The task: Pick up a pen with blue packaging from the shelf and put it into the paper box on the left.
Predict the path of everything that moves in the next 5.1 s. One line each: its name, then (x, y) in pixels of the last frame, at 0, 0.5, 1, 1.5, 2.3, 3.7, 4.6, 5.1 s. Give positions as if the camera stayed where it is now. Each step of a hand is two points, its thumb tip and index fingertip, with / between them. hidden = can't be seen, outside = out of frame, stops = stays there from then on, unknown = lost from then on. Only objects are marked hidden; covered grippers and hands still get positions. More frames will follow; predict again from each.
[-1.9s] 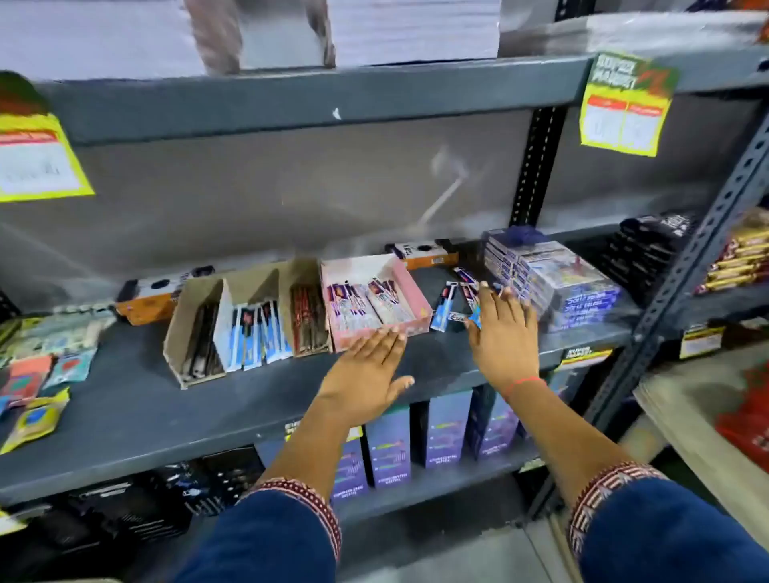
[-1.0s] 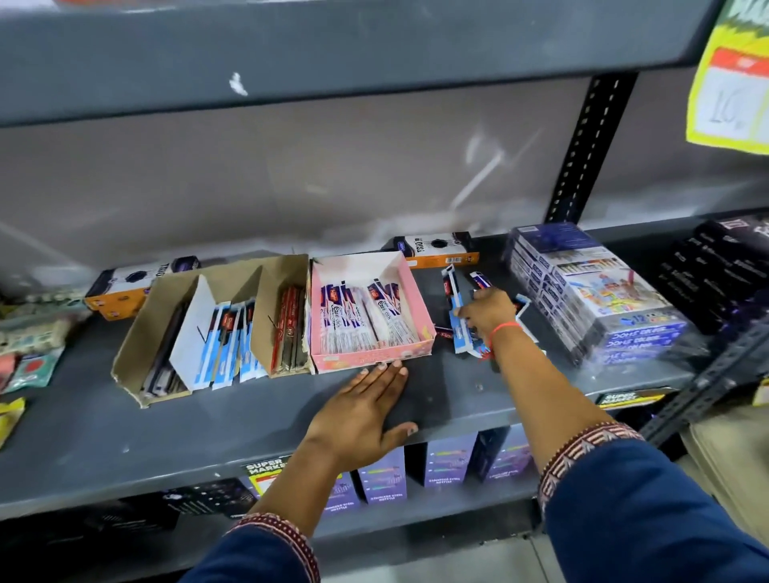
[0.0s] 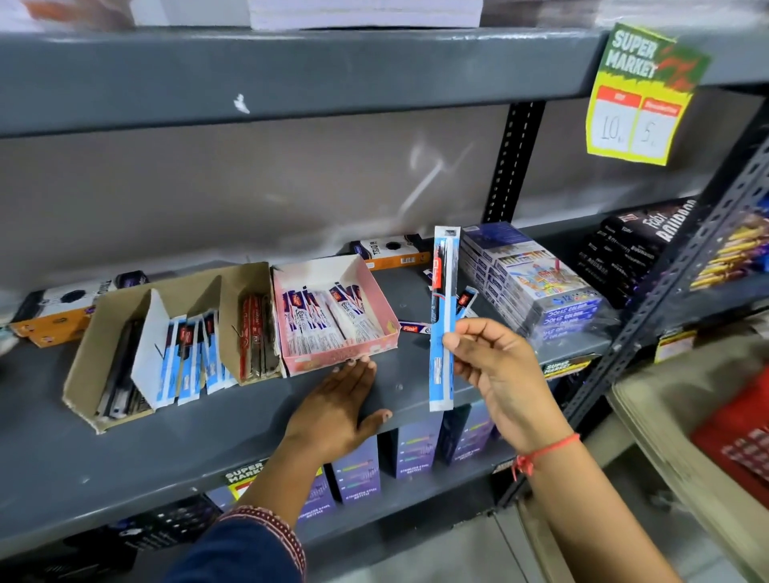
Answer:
pen in blue packaging: (443, 319) (413, 322) (215, 372) (158, 362) (158, 365) hidden hidden hidden
pen in blue packaging: (463, 305) (463, 305) (463, 305) (463, 305) (463, 305) (459, 316) (371, 322) (351, 327)
left hand: (386, 409)/(371, 354) (381, 409)/(362, 362) (206, 458)/(185, 416) (153, 473)/(137, 432) (139, 477)/(135, 454) (368, 415)/(355, 367) (337, 419)/(325, 372) (338, 420)/(325, 374)
right hand: (440, 339)/(448, 333) (412, 342)/(419, 336) (221, 386)/(225, 374) (183, 365)/(163, 362) (192, 334)/(173, 329) (461, 316)/(467, 310) (372, 345)/(373, 335) (353, 347)/(356, 338)

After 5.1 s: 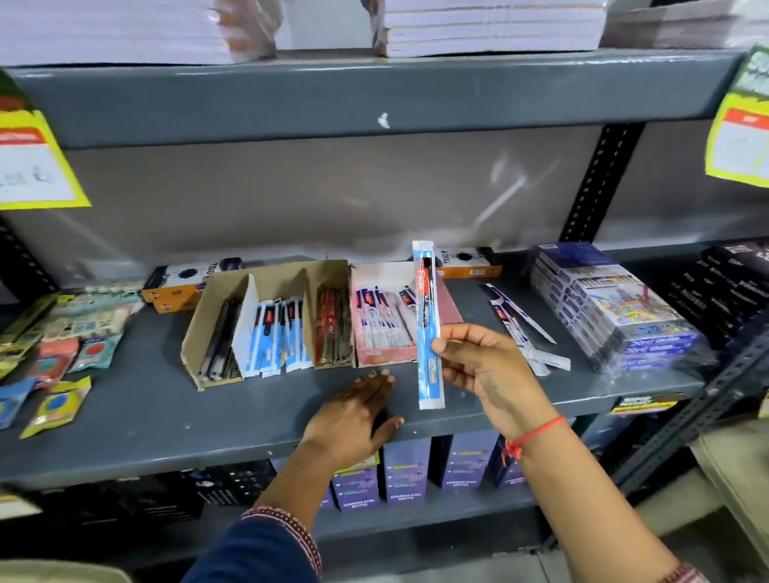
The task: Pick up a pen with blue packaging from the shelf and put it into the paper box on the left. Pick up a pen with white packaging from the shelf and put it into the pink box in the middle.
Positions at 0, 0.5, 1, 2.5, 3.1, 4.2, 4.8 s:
pen in blue packaging: (428, 325) (280, 353) (265, 322) hidden hidden hidden hidden
pen in white packaging: (535, 355) (535, 355) (535, 355) (535, 355) (498, 343) (453, 304) (381, 309)
left hand: (399, 413)/(390, 368) (265, 426)/(251, 387) (248, 430)/(232, 395) (370, 407)/(361, 368) (392, 402)/(384, 362) (395, 403)/(384, 362) (390, 410)/(383, 379)
right hand: (427, 344)/(432, 335) (298, 364)/(297, 344) (283, 310)/(283, 307) (483, 315)/(482, 305) (510, 340)/(510, 336) (453, 307)/(458, 297) (391, 308)/(385, 295)

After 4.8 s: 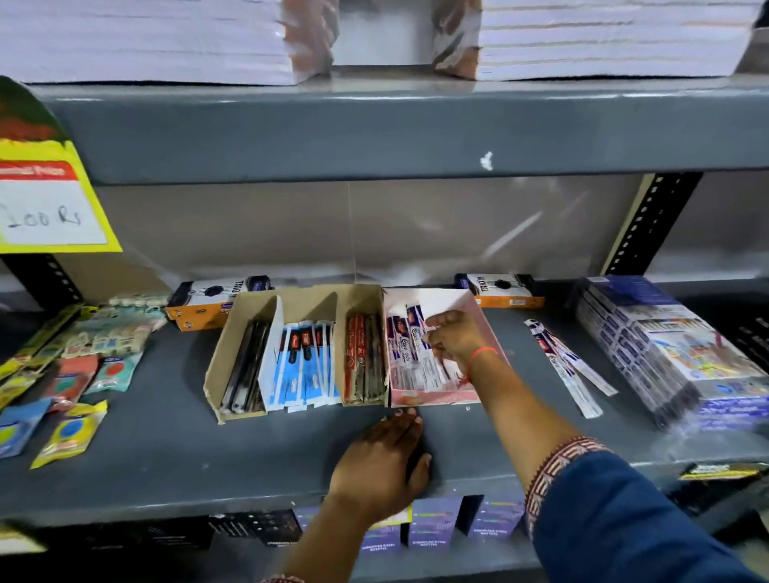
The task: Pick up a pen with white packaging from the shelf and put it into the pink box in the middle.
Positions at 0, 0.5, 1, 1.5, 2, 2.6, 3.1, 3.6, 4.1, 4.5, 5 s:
pen in white packaging: (422, 346) (407, 352) hidden hidden hidden hidden hidden hidden hidden hidden hidden
pen in white packaging: (568, 376) (568, 376) (568, 376) (565, 364) (570, 330) (496, 330) (421, 348) hidden hidden hidden hidden
pen in white packaging: (574, 359) (574, 359) (574, 359) (574, 359) (574, 359) (574, 359) (574, 359) (574, 359) (578, 364) (579, 339) (536, 336)
left hand: (428, 462)/(420, 423) (424, 461)/(417, 427) (432, 450)/(424, 405) (475, 443)/(463, 401) (476, 443)/(463, 399) (476, 444)/(463, 404) (473, 445)/(462, 403) stops
right hand: (430, 342)/(425, 328) (419, 336)/(415, 336) (566, 359)/(553, 351) (579, 383)/(573, 378) (547, 361)/(557, 353) (486, 350)/(498, 343) (419, 360)/(419, 354) (563, 349)/(563, 341) (567, 373)/(570, 372) (540, 360)/(557, 350) (489, 368)/(498, 355)

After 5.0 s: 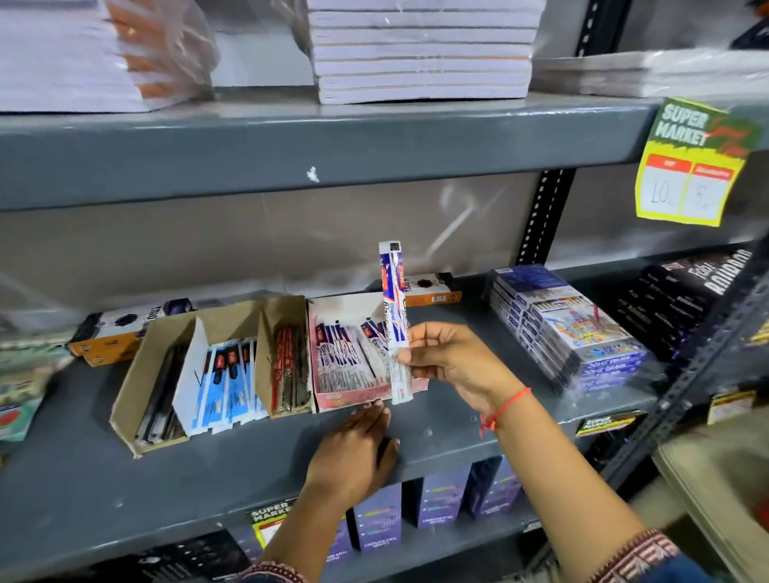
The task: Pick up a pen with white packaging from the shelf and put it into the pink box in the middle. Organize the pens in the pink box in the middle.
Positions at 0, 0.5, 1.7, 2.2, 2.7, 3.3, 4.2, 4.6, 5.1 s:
pen in white packaging: (395, 321) (332, 319) hidden hidden hidden hidden hidden hidden hidden
bunch of pens in white packaging: hidden hidden (381, 347) (380, 314) (371, 343) hidden hidden hidden hidden
left hand: (394, 434)/(387, 399) (396, 433)/(388, 397) (403, 461)/(394, 432) (397, 453)/(389, 426) (404, 467)/(393, 431) (401, 461)/(391, 427) (400, 462)/(390, 428) (398, 458)/(390, 428) (383, 453)/(367, 410)
right hand: (395, 359)/(399, 346) (371, 352)/(367, 336) (383, 357)/(381, 361) (397, 300)/(399, 317) (391, 338)/(386, 331) (331, 367)/(325, 344) (348, 369)/(358, 339) (349, 370)/(351, 343) (375, 372)/(377, 334)

